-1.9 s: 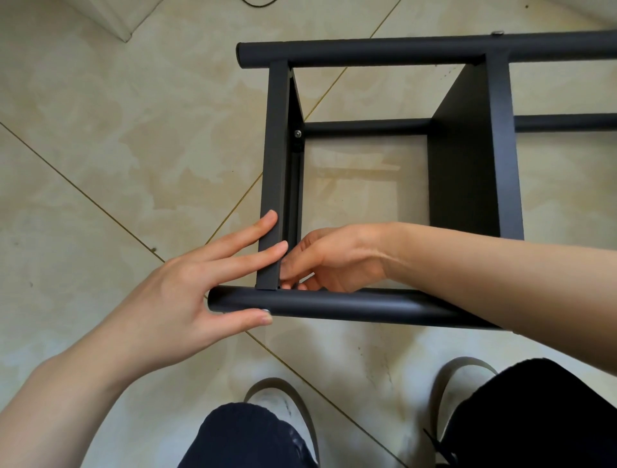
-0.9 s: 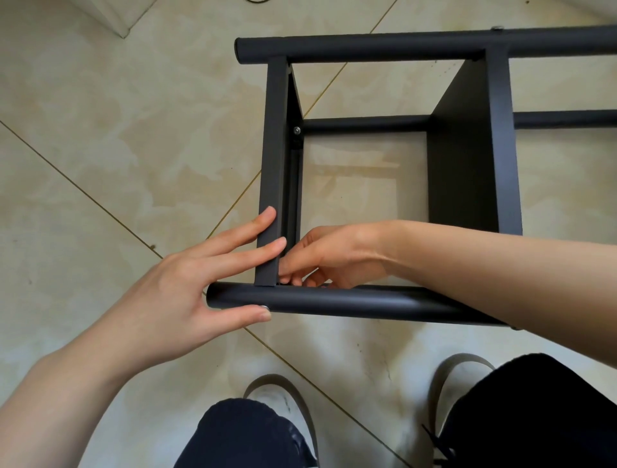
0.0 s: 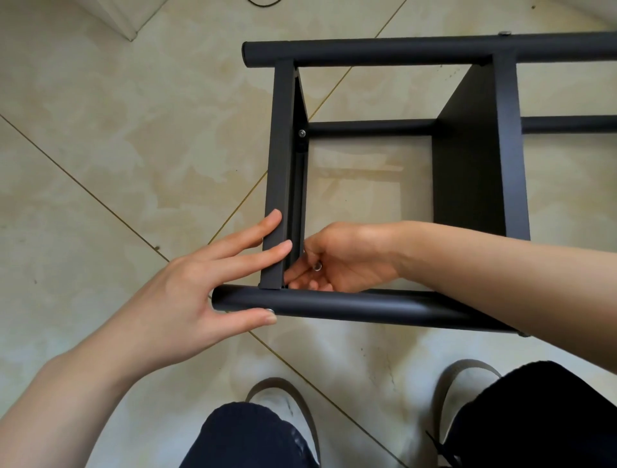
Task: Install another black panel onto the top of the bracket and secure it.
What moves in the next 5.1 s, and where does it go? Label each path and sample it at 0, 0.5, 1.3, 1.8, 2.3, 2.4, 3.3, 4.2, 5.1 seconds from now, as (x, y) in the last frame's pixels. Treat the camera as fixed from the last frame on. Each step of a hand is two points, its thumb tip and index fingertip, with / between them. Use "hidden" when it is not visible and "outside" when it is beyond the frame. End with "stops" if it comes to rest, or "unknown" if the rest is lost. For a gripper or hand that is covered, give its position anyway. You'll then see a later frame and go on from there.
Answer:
right hand: (307, 266)/(288, 282) (291, 246)/(296, 269) (285, 268)/(284, 271) (279, 274)/(276, 284) (282, 278)/(282, 281) (280, 279)/(282, 284) (278, 278)/(285, 289) (278, 277)/(275, 285) (280, 279)/(281, 288)

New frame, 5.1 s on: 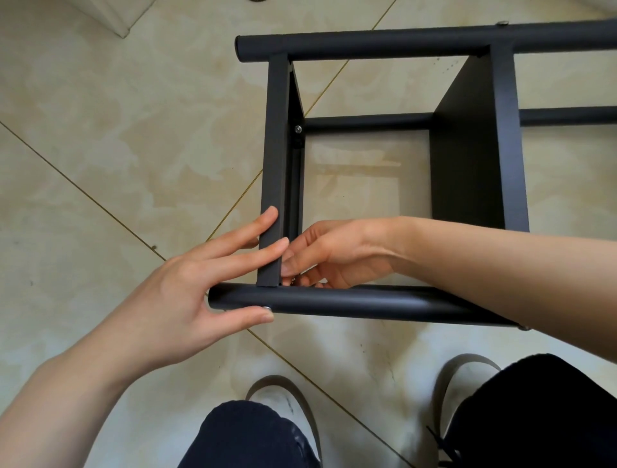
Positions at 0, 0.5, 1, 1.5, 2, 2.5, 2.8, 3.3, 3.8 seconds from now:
right hand: (277, 276)/(279, 286) (276, 276)/(276, 287) (277, 275)/(275, 287) (272, 273)/(270, 286) (276, 276)/(272, 284) (279, 272)/(276, 279) (278, 272)/(274, 272) (276, 279)/(271, 287) (274, 272)/(268, 278)

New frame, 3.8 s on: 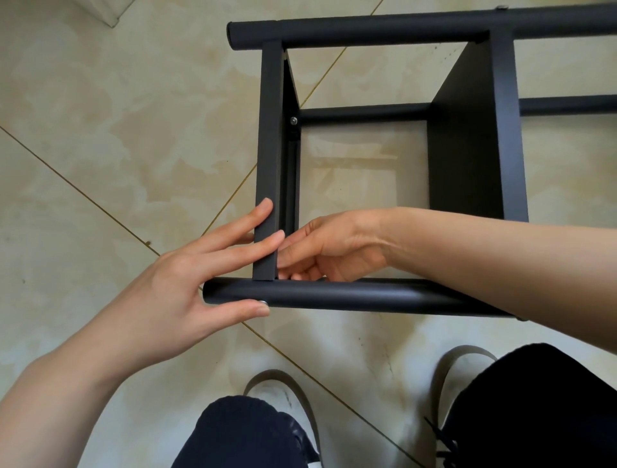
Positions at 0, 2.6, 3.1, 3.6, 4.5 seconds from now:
right hand: (270, 266)/(265, 272) (279, 271)/(279, 279) (265, 270)/(258, 279) (272, 269)/(273, 278) (271, 269)/(268, 277)

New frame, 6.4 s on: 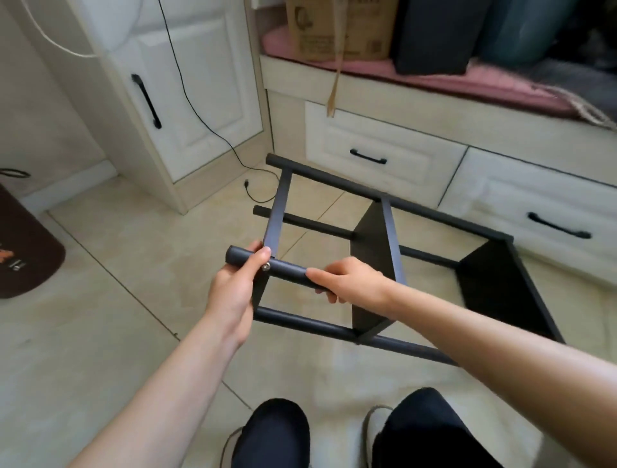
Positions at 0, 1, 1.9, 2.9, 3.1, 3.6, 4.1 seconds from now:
black three-tier shelf rack: (376, 265) (574, 278) (515, 289) (588, 276) outside (611, 306) outside
left hand: (267, 249)/(266, 247) (607, 60)/outside (546, 160)/(605, 47) (446, 100)/outside (441, 101)/outside (480, 111)/outside (532, 132)/(568, 50)
right hand: (302, 266)/(314, 295) (554, 219)/(487, 236) outside outside outside outside outside

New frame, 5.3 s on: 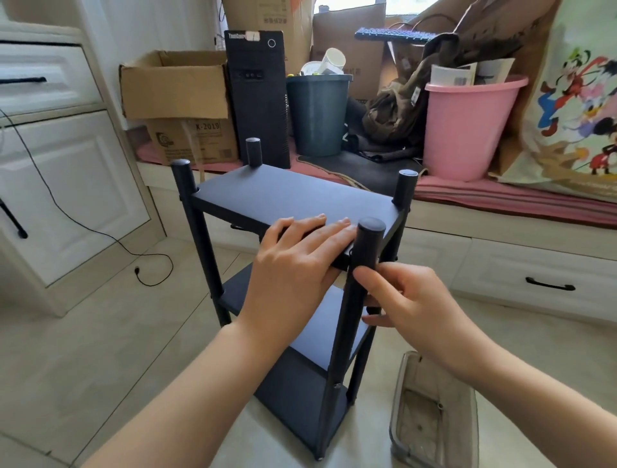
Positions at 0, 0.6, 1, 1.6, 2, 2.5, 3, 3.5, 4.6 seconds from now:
black three-tier shelf rack: (304, 323) (284, 323) (302, 309) (348, 303) (367, 307) (373, 304) (348, 305) (332, 299) (320, 297)
silver screw: hidden hidden hidden hidden hidden hidden (416, 367) (445, 269) (424, 265)
left hand: (339, 259)/(345, 226) (340, 269)/(349, 226) (386, 267)/(366, 221) (406, 250)/(382, 223) (402, 249)/(374, 226) (408, 248)/(370, 231) (404, 253)/(380, 227) (386, 247)/(389, 270) (383, 232)/(390, 237)
right hand: (363, 274)/(347, 281) (362, 241)/(358, 217) (387, 231)/(387, 213) (441, 386)/(437, 382) (431, 437)/(426, 442) (425, 452)/(417, 445) (419, 371)/(419, 371) (439, 266)/(446, 270) (418, 276)/(424, 260)

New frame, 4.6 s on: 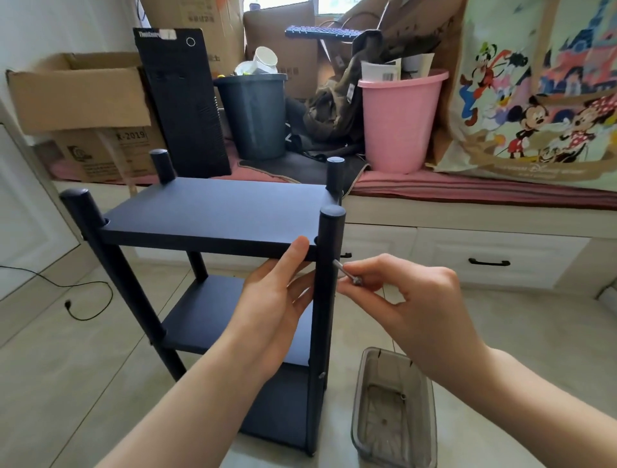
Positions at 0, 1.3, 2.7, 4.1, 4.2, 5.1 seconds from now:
black three-tier shelf rack: (241, 323) (219, 334) (221, 331) (238, 327) (241, 328) (253, 326)
silver screw: (347, 273) (335, 269) (334, 267) hidden hidden hidden
left hand: (302, 242)/(318, 243) (306, 247)/(320, 253) (307, 245)/(316, 254) (332, 255)/(314, 226) (334, 255)/(316, 224) (330, 253)/(314, 231)
right hand: (343, 286)/(347, 268) (337, 279)/(338, 270) (335, 270)/(337, 265) (346, 221)/(342, 224) (340, 214)/(321, 230) (368, 365)/(372, 372)

